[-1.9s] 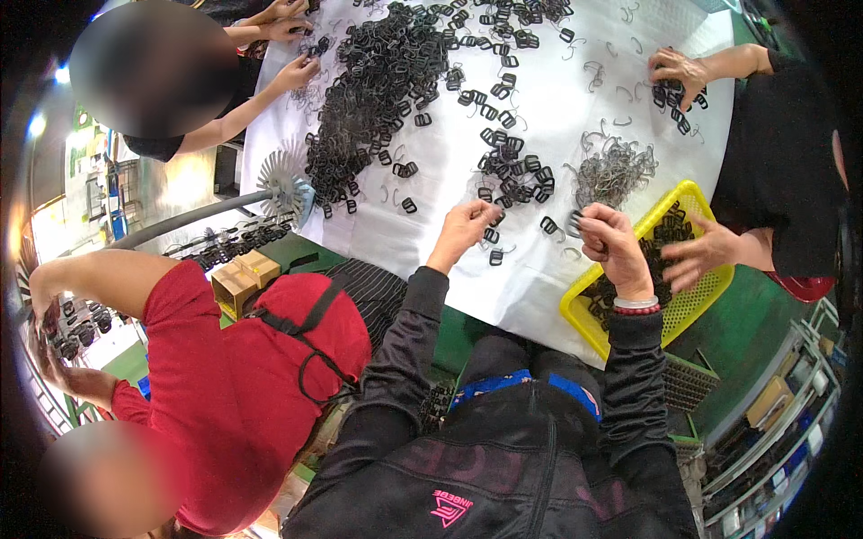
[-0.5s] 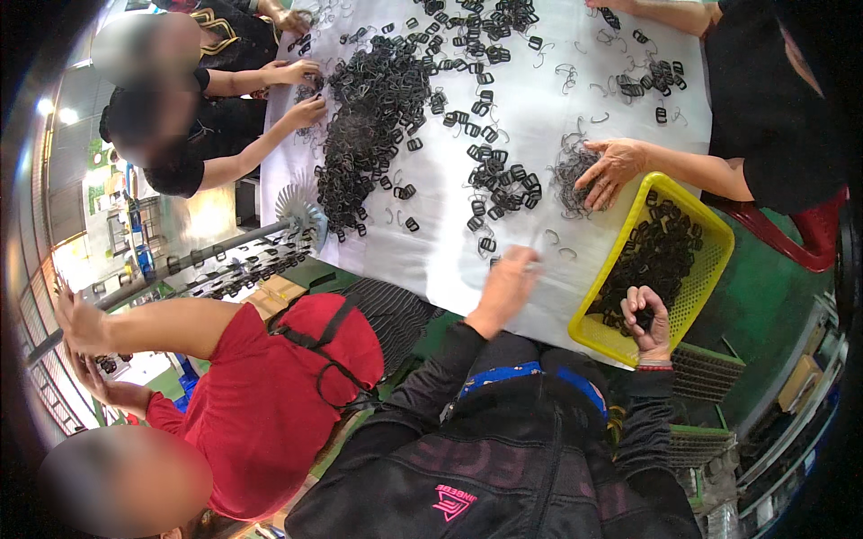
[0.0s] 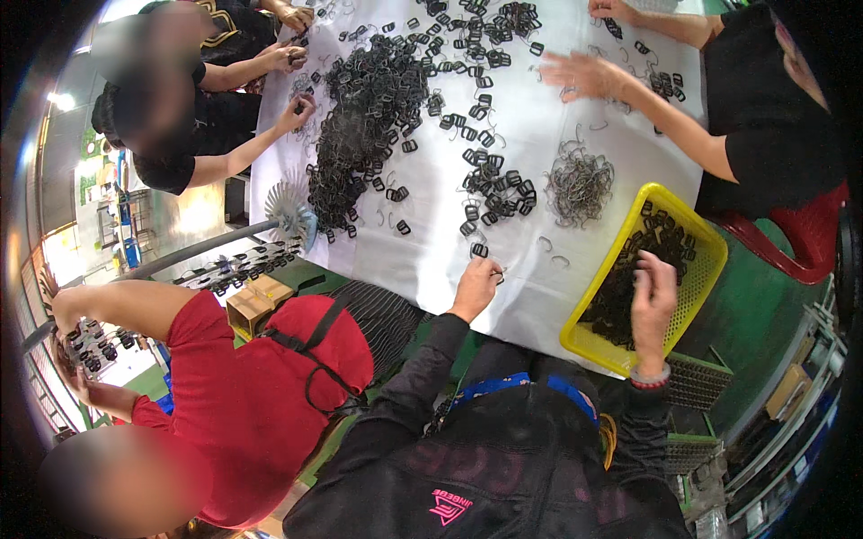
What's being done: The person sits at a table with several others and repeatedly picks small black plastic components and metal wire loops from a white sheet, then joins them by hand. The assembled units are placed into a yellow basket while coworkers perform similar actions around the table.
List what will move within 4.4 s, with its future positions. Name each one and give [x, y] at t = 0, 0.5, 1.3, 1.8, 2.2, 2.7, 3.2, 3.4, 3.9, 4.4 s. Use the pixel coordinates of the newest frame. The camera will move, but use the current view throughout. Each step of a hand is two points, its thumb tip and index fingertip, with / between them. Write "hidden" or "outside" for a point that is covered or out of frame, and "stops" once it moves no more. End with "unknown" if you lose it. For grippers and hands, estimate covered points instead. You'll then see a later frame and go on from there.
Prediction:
handful of black plastic buckles: hidden hidden [521, 237] hidden hidden hidden [551, 315] [562, 331] [566, 342] [551, 329]
small bunch of black plastic buckles: hidden hidden [448, 232] [462, 225] [467, 227] [472, 229] [469, 222] [448, 221] [442, 226] [437, 229]
left hand: [496, 278]/[497, 265] [483, 256]/[475, 239] [456, 207]/[460, 215] [459, 201]/[470, 210] [489, 220]/[477, 213] [481, 231]/[470, 236] [475, 225]/[462, 230] [454, 199]/[457, 209] [474, 234]/[460, 229] [442, 223]/[433, 224]
right hand: [641, 276]/[646, 250] [526, 224]/[520, 214] [528, 231]/[525, 224] [567, 233]/[568, 230] [526, 235]/[535, 208] [524, 228]/[528, 224] [556, 293]/[539, 310] [577, 307]/[549, 314] [574, 315]/[550, 323] [551, 298]/[532, 309]

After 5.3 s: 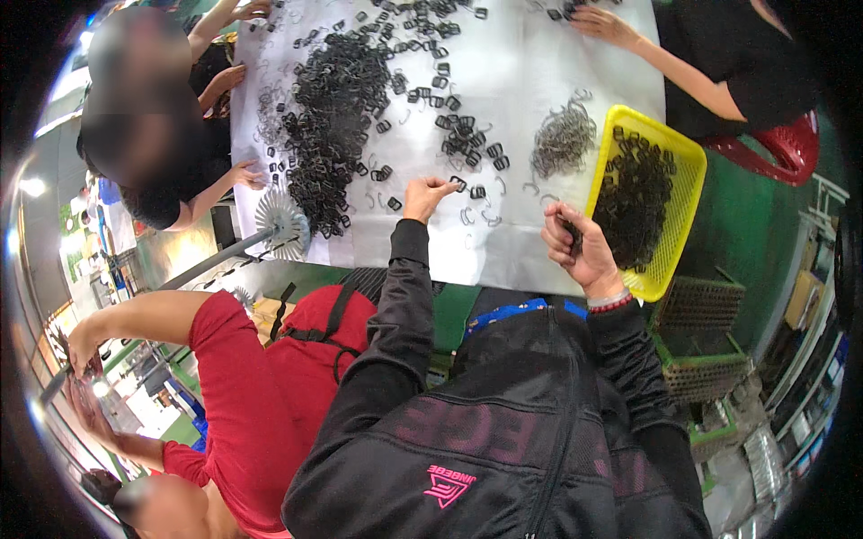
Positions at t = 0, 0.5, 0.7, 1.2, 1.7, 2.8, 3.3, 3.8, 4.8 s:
handful of black plastic buckles: [570, 232] [569, 236] [569, 234] [536, 220] [585, 222] [612, 241] [607, 240] [601, 238] [588, 239]
left hand: [458, 184]/[452, 188] [483, 172]/[481, 172] [486, 197]/[475, 190] [467, 177]/[463, 177] [502, 160]/[499, 140] [611, 229]/[614, 212] [488, 160]/[488, 144] [448, 150]/[455, 148] [428, 135]/[437, 138]
right hand: [566, 204]/[552, 214] [568, 208]/[551, 217] [568, 207]/[552, 215] [543, 194]/[519, 199] [581, 189]/[581, 213] [622, 235]/[609, 233] [602, 240]/[591, 234] [601, 221]/[589, 217] [592, 215]/[577, 220]

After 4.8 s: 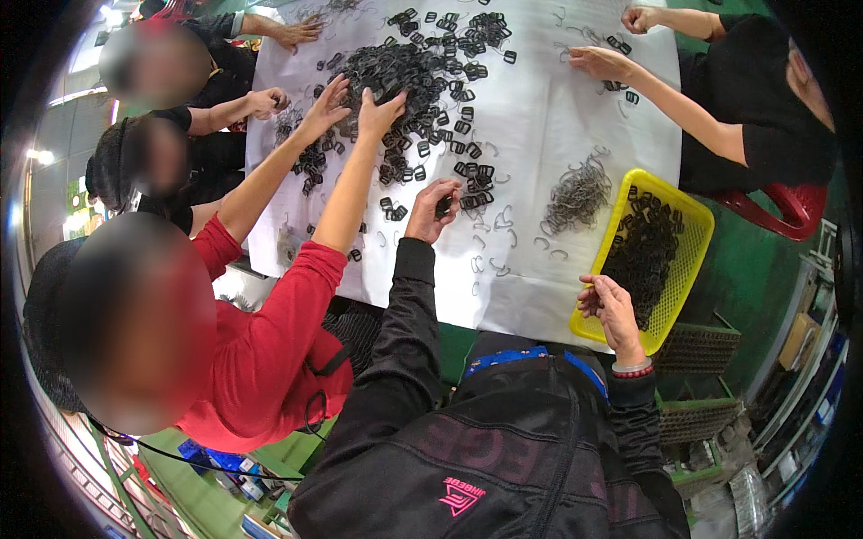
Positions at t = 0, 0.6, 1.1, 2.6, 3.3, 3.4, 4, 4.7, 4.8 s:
handful of black plastic buckles: [592, 300] [583, 287] [576, 286] [571, 285] [564, 273] [566, 272] [561, 271] [549, 251] [548, 249]
black plastic buckle: hidden hidden hidden [469, 203] [461, 203] [460, 201] [485, 199] [505, 212] [515, 218]
left hand: [447, 184]/[456, 186] [489, 212]/[483, 210] [475, 200]/[488, 195] [475, 200]/[464, 206] [458, 189]/[455, 205] [456, 187]/[454, 203] [479, 191]/[469, 195] [500, 217]/[496, 216] [509, 221]/[505, 221]
right hand: [598, 279]/[583, 281] [586, 264]/[571, 266] [579, 265]/[565, 266] [574, 266]/[560, 268] [568, 253]/[553, 257] [571, 253]/[555, 256] [564, 249]/[549, 253] [542, 244]/[536, 238] [535, 236]/[532, 227]

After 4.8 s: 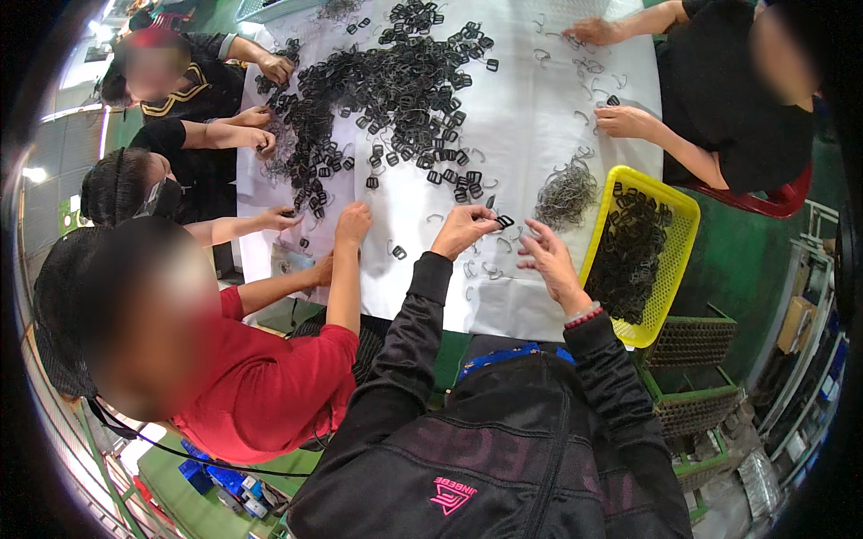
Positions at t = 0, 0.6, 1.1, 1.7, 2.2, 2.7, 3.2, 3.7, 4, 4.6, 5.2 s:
handful of black plastic buckles: [538, 248] [528, 233] [529, 248] [563, 296] [588, 311] [609, 323] [553, 312] [558, 310] [537, 295] [540, 288] [546, 295]
black plastic buckle: [504, 221] [504, 230] [516, 249] hidden hidden hidden hidden hidden hidden hidden hidden
left hand: [499, 224]/[494, 224] [511, 238]/[502, 233] [500, 249]/[493, 243] [472, 247]/[458, 242] [553, 292]/[554, 273] [465, 196]/[455, 181] [461, 179]/[464, 186] [481, 201]/[476, 195] [456, 194]/[450, 195] [468, 176]/[460, 182] [454, 181]/[456, 185]
right hand: [525, 236]/[521, 228] [527, 222]/[523, 221] [525, 239]/[527, 235] [574, 267]/[559, 278] [561, 251]/[537, 253] [630, 296]/[610, 306] [567, 285]/[549, 303] [583, 284]/[556, 274] [547, 264]/[517, 261] [549, 265]/[515, 255] [548, 266]/[541, 288]

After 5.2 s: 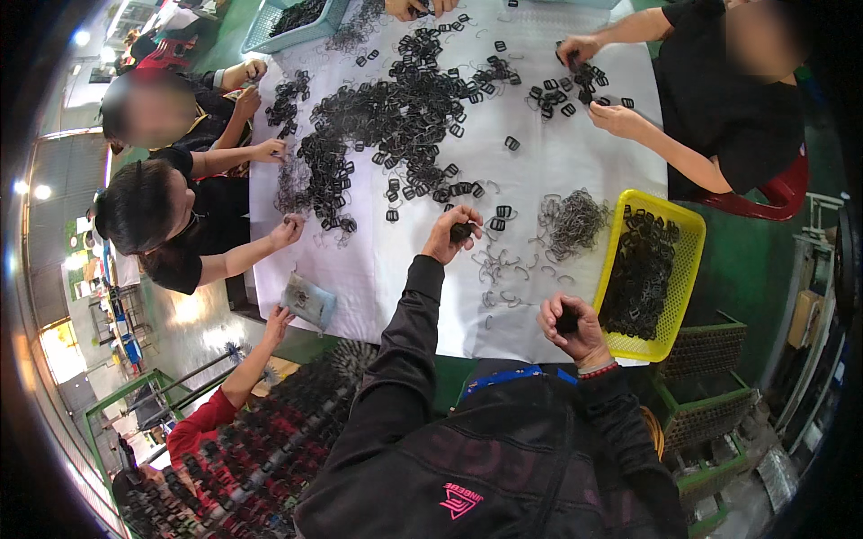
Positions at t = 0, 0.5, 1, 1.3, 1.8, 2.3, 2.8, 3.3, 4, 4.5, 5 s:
bunch of metal wire hooks: [572, 222] [572, 222] [572, 222] [572, 222] [572, 222] [561, 225] [541, 270] [534, 272] [520, 286] stops
handful of black plastic buckles: [566, 321] [558, 322] [553, 332] [564, 314] [618, 314] hidden hidden hidden hidden hidden hidden
left hand: [471, 214]/[473, 218] [502, 233]/[492, 228] [510, 208]/[503, 200] [518, 219]/[508, 212] [598, 260]/[594, 246] [593, 234]/[599, 213] [555, 222]/[558, 204] [509, 263]/[510, 246] [522, 246]/[521, 224] [461, 316]/[452, 281] [475, 278]/[481, 241]
right hand: [567, 293]/[562, 314] [564, 293]/[549, 307] [561, 307]/[542, 316] [585, 290]/[556, 289] [630, 286]/[622, 295] [666, 301]/[664, 291] [656, 303]/[650, 292] [561, 252]/[576, 230] [561, 267]/[561, 233] [560, 305]/[564, 264] [549, 306]/[553, 263]

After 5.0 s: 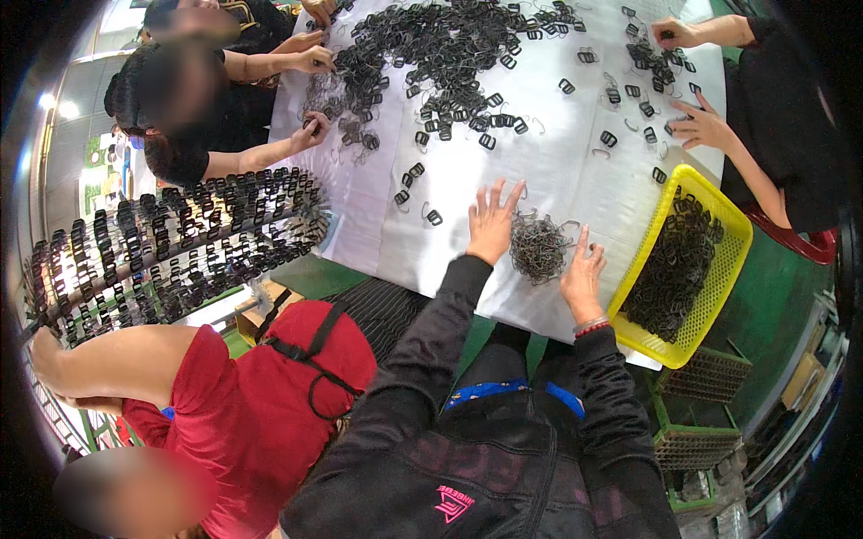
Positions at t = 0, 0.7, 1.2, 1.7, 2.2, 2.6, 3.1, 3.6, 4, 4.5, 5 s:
bunch of metal wire hooks: [537, 247] [539, 248] [541, 252] [569, 261] [614, 266] [613, 247] [631, 281] [598, 271] [599, 254] [570, 261] [560, 253]
left hand: [498, 223]/[514, 182] [502, 256]/[523, 210] [539, 261]/[544, 236] [570, 278]/[574, 249] [606, 280]/[622, 249] [622, 294]/[627, 254] [611, 293]/[638, 267] [572, 291]/[600, 255] [524, 309]/[507, 290] [491, 265]/[479, 243] [532, 235]/[549, 207]
right hand: [573, 274]/[587, 227] [566, 280]/[579, 235] [559, 271]/[554, 242] [608, 246]/[580, 237] [618, 235]/[596, 223] [622, 231]/[606, 224] [624, 242]/[603, 236] [606, 228]/[578, 224] [612, 228]/[593, 229] [589, 250]/[585, 242] [600, 243]/[625, 216]

